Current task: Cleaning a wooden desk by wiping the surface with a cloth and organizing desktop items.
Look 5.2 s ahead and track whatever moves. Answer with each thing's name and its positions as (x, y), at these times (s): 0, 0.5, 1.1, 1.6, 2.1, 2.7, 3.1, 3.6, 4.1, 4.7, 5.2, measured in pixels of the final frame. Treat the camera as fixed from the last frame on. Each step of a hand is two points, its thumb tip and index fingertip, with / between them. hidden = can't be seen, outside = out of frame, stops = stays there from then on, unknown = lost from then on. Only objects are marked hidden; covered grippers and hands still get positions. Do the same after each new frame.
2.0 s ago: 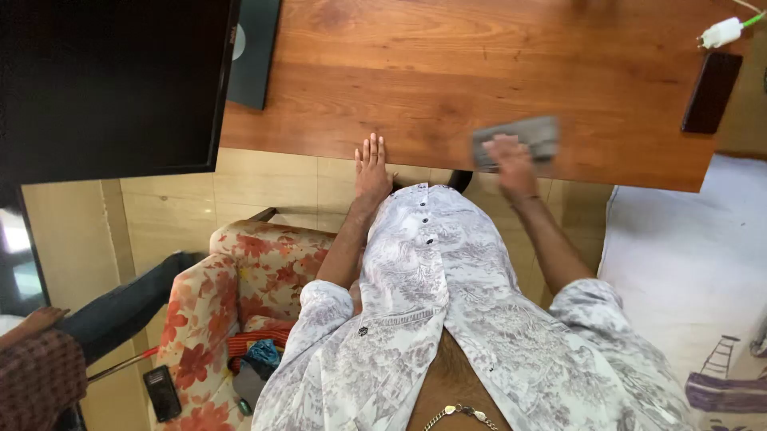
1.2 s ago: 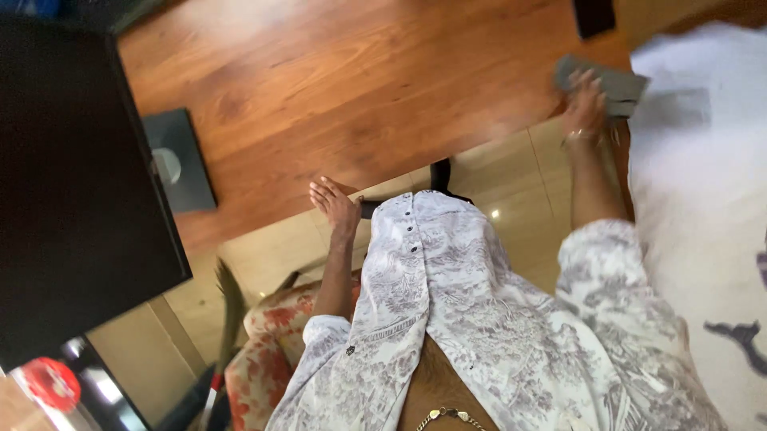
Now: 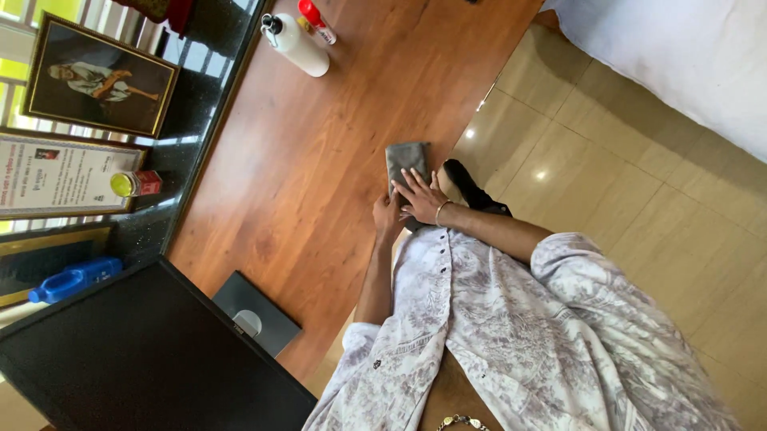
grey folded cloth: (409, 177) (450, 122) (511, 27) outside outside outside outside (414, 43) (412, 90) (431, 72) (475, 12)
black smartphone with clock display: outside outside outside outside outside outside (432, 30) (423, 87) (428, 71) (434, 116) (464, 76)
left hand: (398, 191)/(398, 195) (377, 201)/(386, 218) (374, 190)/(376, 209) (460, 34)/(449, 20) outside outside (435, 61)/(429, 47) (422, 107)/(416, 87) (419, 122)/(419, 108) (435, 128)/(435, 116) (450, 96)/(442, 92)
right hand: (402, 211)/(394, 178) (422, 159)/(428, 124) (473, 71)/(486, 37) (504, 8)/outside outside (499, 3)/outside (481, 10)/outside (436, 74)/(414, 44) (431, 117)/(411, 95) (454, 100)/(430, 83) (476, 39)/(462, 18)

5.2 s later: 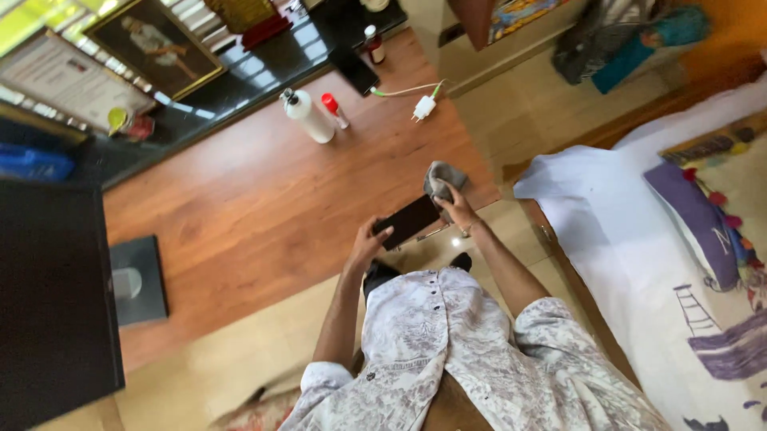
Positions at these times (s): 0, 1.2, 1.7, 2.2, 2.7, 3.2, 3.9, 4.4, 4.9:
grey folded cloth: (443, 181) (436, 194) stops
black smartphone with clock display: (406, 221) outside outside outside outside outside stops
black smartphone with charging lead: (354, 69) (354, 69) (354, 69) (354, 69) (354, 69) (354, 69) (354, 69) (354, 69) (369, 65)
white charger with cable: (423, 108) (423, 108) (423, 108) (423, 108) (423, 108) (423, 108) (437, 127) (413, 153) (395, 162)
left hand: (392, 228)/(390, 220) (619, 57)/outside outside outside outside outside (460, 159)/(453, 155) (414, 137)/(423, 136) (391, 143)/(400, 145)
right hand: (434, 199)/(434, 179) (631, 23)/(620, 10) outside outside outside outside (452, 122)/(433, 105) (409, 120)/(402, 118) (381, 78)/(388, 66)

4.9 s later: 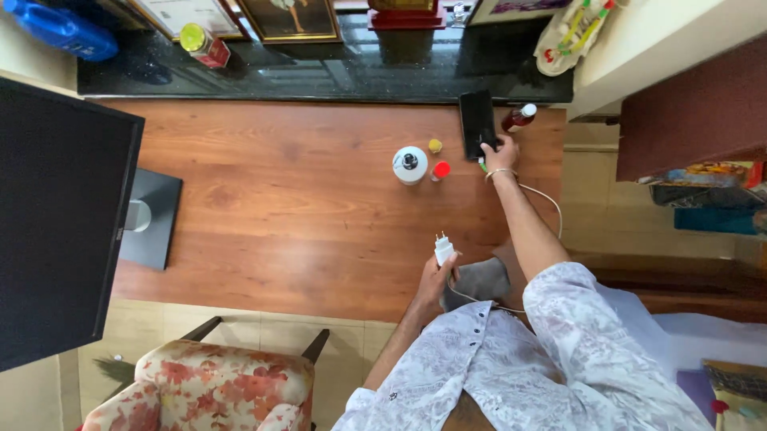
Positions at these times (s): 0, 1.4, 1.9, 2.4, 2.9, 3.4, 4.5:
grey folded cloth: (477, 283) (477, 283) (477, 283) (477, 283) (477, 283) (573, 263) (427, 241)
black smartphone with charging lead: (478, 123) (661, 415) outside outside hidden hidden hidden
white charger with cable: (443, 250) (632, 410) outside outside hidden hidden hidden
left hand: (454, 255)/(461, 256) outside/(692, 417) (637, 406)/(646, 394) (645, 399)/(639, 385) (617, 397)/(607, 378) (510, 355)/(499, 354) (445, 404)/(444, 394)
right hand: (481, 144)/(496, 137) (653, 415)/(638, 399) outside outside (609, 405)/(600, 409) (567, 325)/(594, 291) (411, 312)/(397, 281)

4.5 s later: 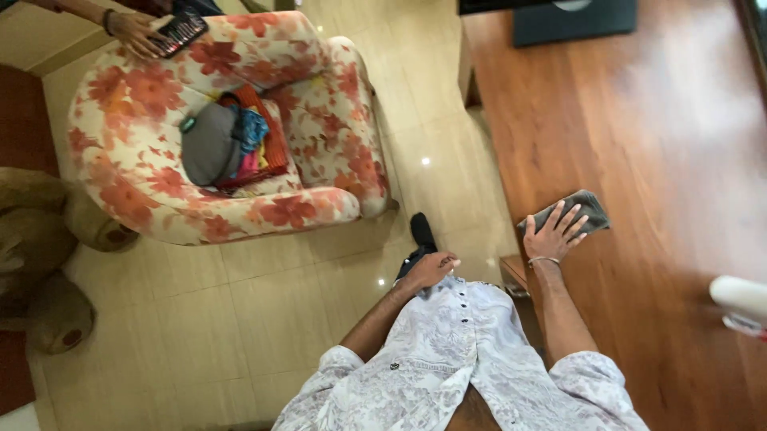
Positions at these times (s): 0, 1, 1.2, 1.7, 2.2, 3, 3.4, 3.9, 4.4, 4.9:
grey folded cloth: (567, 217) (566, 134) (623, 78) (614, 64) (605, 49) (475, 56) (479, 11) outside (501, 93) (506, 111)
left hand: (456, 262)/(453, 259) (394, 165)/(392, 166) (399, 153)/(397, 154) (426, 155)/(426, 152) (425, 150)/(422, 149) (413, 96)/(409, 97) (384, 55)/(383, 60) (391, 32)/(389, 41) outside outside
right hand: (525, 217)/(561, 199) (539, 114)/(583, 113) (585, 73)/(626, 57) (509, 48)/(512, 35) (575, 50)/(610, 20) (452, 57)/(464, 35) (453, 5)/outside outside (474, 90)/(500, 67) (479, 110)/(503, 92)

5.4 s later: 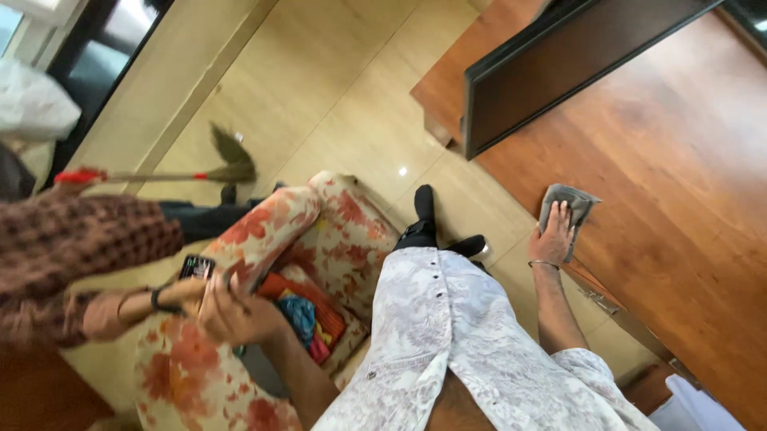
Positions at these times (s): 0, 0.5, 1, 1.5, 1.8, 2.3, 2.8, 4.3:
grey folded cloth: (566, 215) (588, 244) (666, 287) (695, 287) (693, 292) (709, 300) (727, 328) (523, 207)
left hand: (232, 276)/(219, 280) (342, 347)/(347, 337) (535, 346)/(541, 334) (480, 275)/(488, 265) (463, 295)/(472, 285) (485, 281)/(498, 271) (626, 378)/(642, 363) (464, 291)/(455, 276)
right hand: (537, 224)/(557, 200) (561, 251)/(583, 232) (633, 282)/(663, 272) (667, 281)/(699, 269) (664, 283)/(697, 275) (677, 293)/(709, 282) (689, 310)/(733, 320) (514, 219)/(517, 194)

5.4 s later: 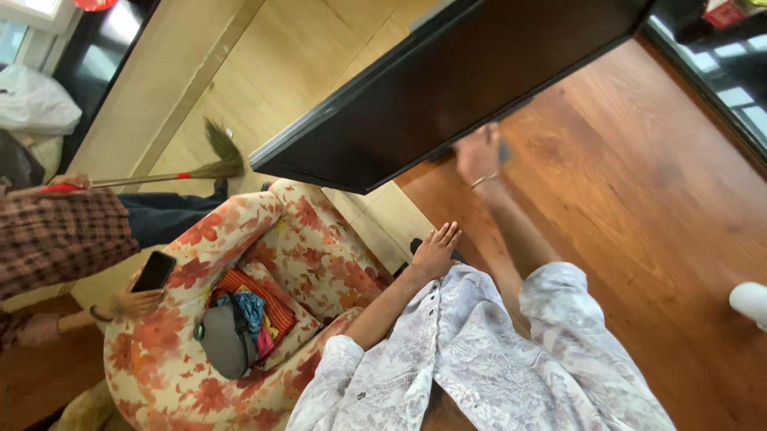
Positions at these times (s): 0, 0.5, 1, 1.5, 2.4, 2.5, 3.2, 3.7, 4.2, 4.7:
grey folded cloth: (494, 148) (627, 86) (608, 82) (692, 202) (624, 339) (627, 330) (663, 380) outside outside outside
left hand: (458, 265)/(457, 230) (460, 263)/(459, 227) (457, 264)/(458, 227) (455, 266)/(456, 226) (450, 270)/(454, 243) (454, 278)/(459, 252) (555, 326)/(557, 292) (591, 354)/(597, 319) (634, 380)/(649, 350) (641, 397)/(658, 377)
right hand: (459, 146)/(462, 136) (594, 83)/(618, 63) (573, 67)/(593, 42) (663, 180)/(704, 182) (592, 315)/(632, 323) (594, 309)/(636, 318) (629, 373)/(667, 374) outside outside outside/(705, 429)

